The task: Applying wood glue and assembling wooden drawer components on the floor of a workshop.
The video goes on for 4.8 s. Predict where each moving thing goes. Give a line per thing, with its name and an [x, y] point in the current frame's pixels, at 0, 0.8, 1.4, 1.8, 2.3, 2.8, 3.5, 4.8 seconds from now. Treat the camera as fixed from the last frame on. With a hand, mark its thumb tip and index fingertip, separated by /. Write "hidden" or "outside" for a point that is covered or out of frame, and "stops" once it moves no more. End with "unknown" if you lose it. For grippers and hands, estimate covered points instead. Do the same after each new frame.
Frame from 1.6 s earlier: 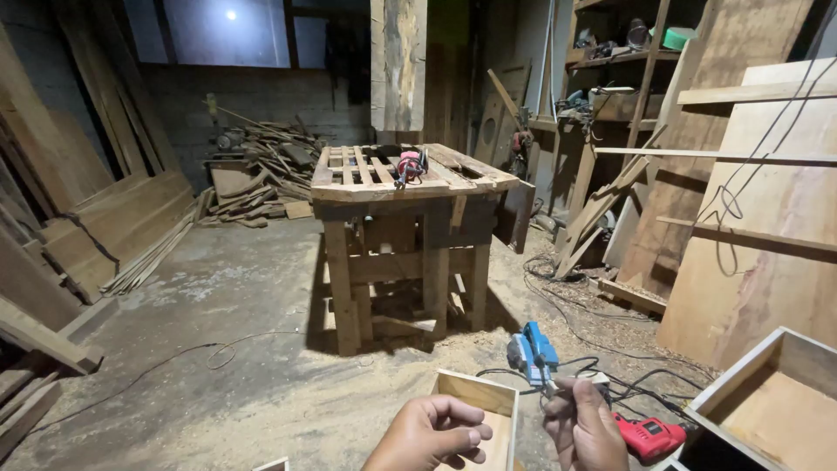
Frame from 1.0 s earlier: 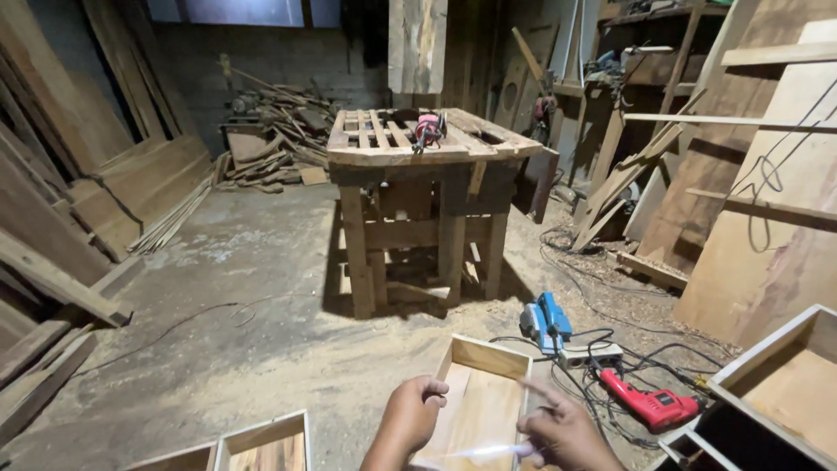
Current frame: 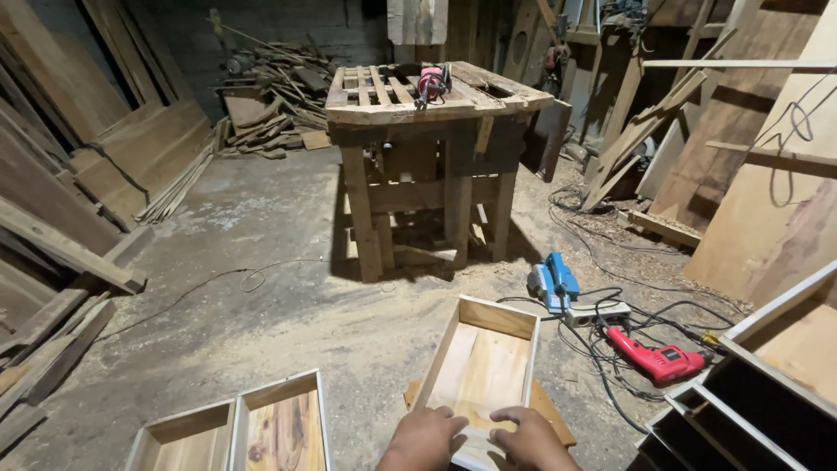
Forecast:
wooden drawer box with pale bottom: [480, 374] [480, 374] [480, 374] [486, 383] [481, 388] [480, 392] [469, 372] [470, 377]
clear plastic sheet: [476, 433] [471, 447] [471, 454] [474, 459] [464, 458] [474, 463] [475, 444] [479, 447]
left hand: [457, 438]/[454, 431] [451, 470]/[456, 451] outside outside outside outside outside/[494, 450] outside/[485, 442]
right hand: [496, 439]/[495, 423] outside/[487, 459] outside outside outside [530, 422]/[538, 389] [519, 397]/[520, 364] outside/[512, 460]

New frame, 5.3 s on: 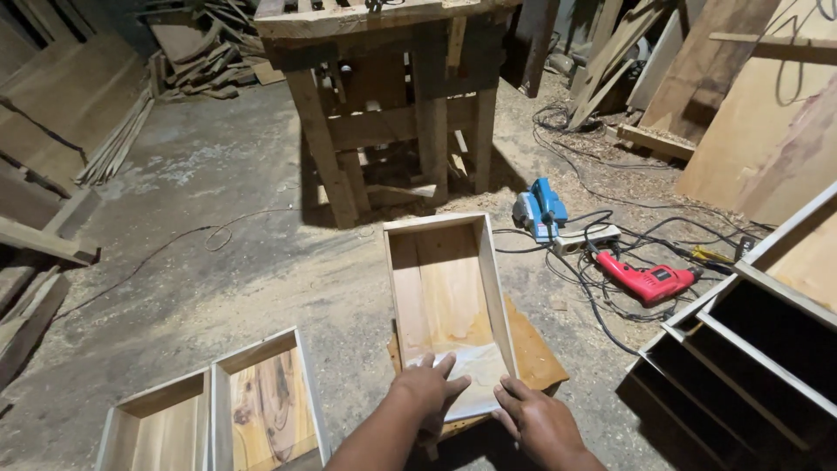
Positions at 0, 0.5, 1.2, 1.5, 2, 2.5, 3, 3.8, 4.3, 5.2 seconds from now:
left hand: [428, 433]/[468, 381] [430, 417]/[465, 375] [454, 401]/[467, 386] [451, 402]/[465, 383] [448, 406]/[465, 383] [465, 413]/[464, 384] [465, 413]/[461, 387] [468, 414]/[460, 389] [466, 414]/[460, 388] [460, 413]/[462, 391]

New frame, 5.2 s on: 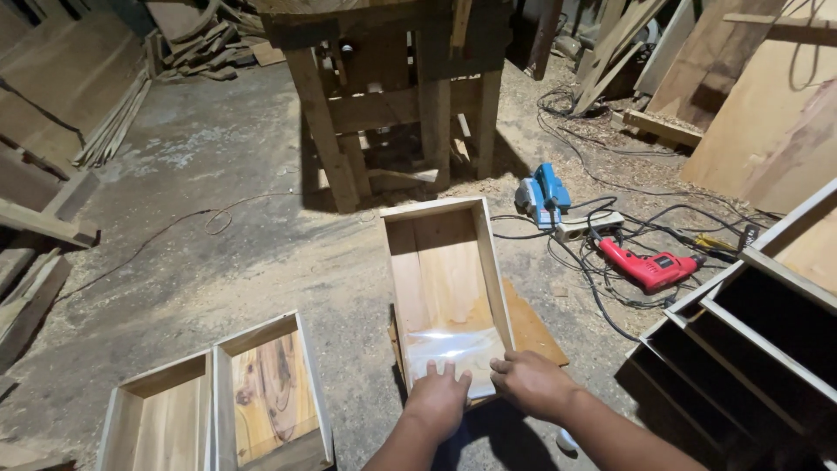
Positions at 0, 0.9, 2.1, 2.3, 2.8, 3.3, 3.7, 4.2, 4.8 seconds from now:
small white glue bottle: [566, 442] [566, 442] [566, 442] [566, 442] [574, 443] [518, 431] [493, 423] [492, 411] [493, 410]
right hand: [498, 389]/[505, 386] [504, 390]/[506, 390] [607, 372]/[608, 354] [602, 458]/[602, 411] [563, 452]/[569, 436] [520, 454]/[513, 437] [499, 442]/[494, 440] [497, 422]/[502, 438] [494, 419]/[504, 438]

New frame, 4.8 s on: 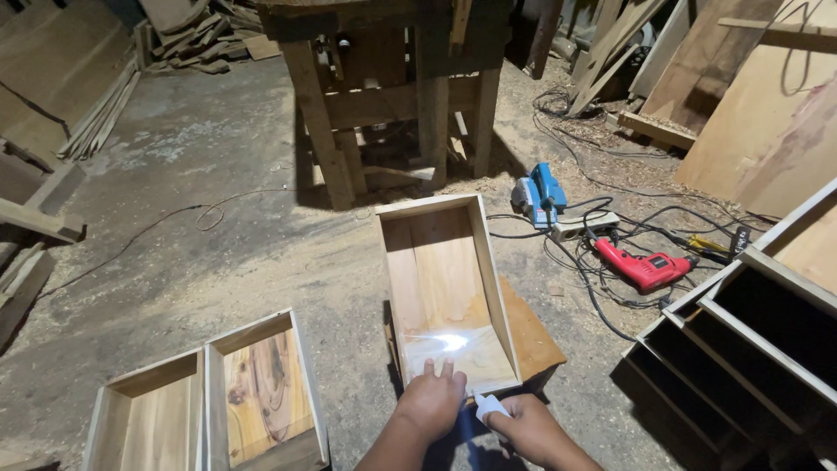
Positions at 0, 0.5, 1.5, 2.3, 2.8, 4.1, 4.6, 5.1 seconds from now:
small white glue bottle: [492, 411] [492, 409] [486, 410] [490, 411] [497, 411] [497, 392] [487, 390] [498, 379]
right hand: [490, 418]/[499, 438] [490, 416]/[496, 437] [484, 418]/[486, 437] [485, 419]/[485, 434] [491, 419]/[491, 435] [492, 407]/[484, 386] [483, 404]/[489, 381] [492, 387]/[504, 378]

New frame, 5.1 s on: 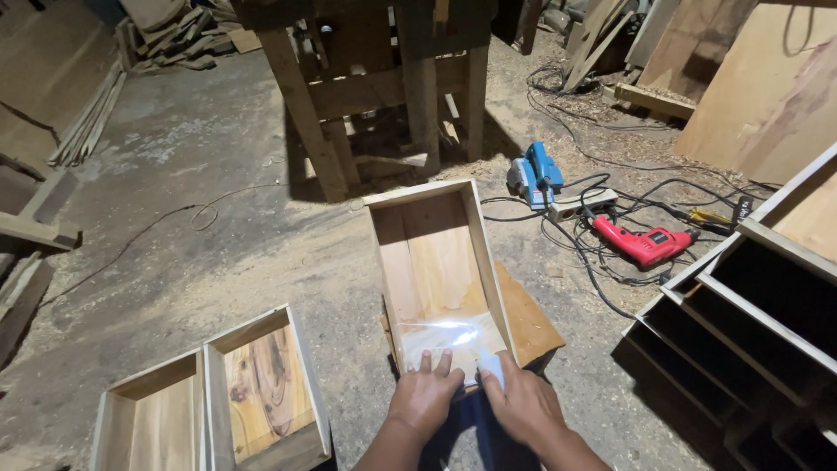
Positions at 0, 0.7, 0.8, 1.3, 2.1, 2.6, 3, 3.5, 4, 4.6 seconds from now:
small white glue bottle: [490, 368] [502, 368] [505, 369] [545, 355] [527, 359] [530, 359] [531, 361] [550, 362] [554, 350] [512, 347]
left hand: [450, 387]/[451, 379] [452, 397]/[464, 379] [453, 396]/[464, 379] [450, 396]/[467, 379] [460, 385]/[466, 373] [461, 373]/[446, 364] [471, 383]/[471, 376] [489, 373]/[489, 374] [497, 371]/[490, 375] [486, 376]/[483, 359]
right hand: [489, 375]/[501, 364] [500, 374]/[510, 364] [504, 376]/[509, 372] [542, 368]/[535, 350] [510, 368]/[525, 354] [512, 368]/[527, 353] [513, 370]/[526, 357] [528, 370]/[531, 365] [541, 361]/[534, 352] [504, 356]/[496, 352]

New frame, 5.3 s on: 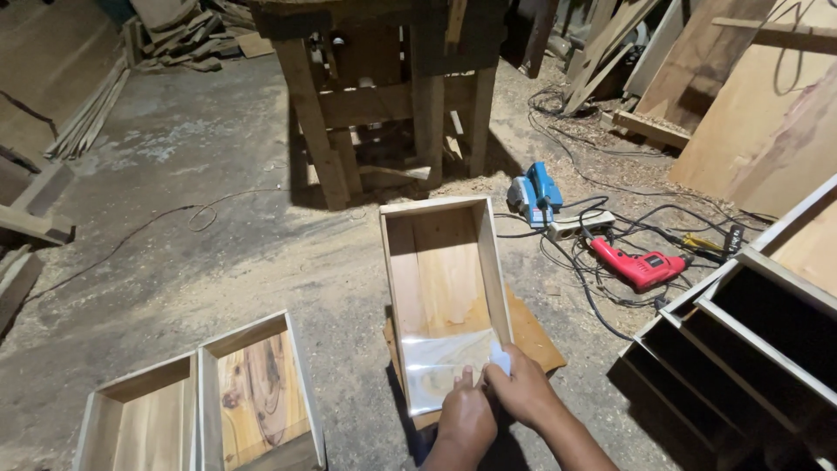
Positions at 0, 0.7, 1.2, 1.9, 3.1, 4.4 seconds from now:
small white glue bottle: [500, 361] [524, 349] [508, 356] [534, 351] [558, 362] [533, 399]
left hand: [485, 403]/[483, 377] [491, 398]/[492, 376] [489, 403]/[491, 372] [489, 403]/[492, 380] [502, 392]/[489, 382] [491, 400]/[490, 377]
right hand: [493, 369]/[493, 369] [517, 355]/[507, 358] [503, 363]/[499, 363] [529, 348]/[516, 355] [554, 356]/[542, 359] [534, 414]/[543, 426]

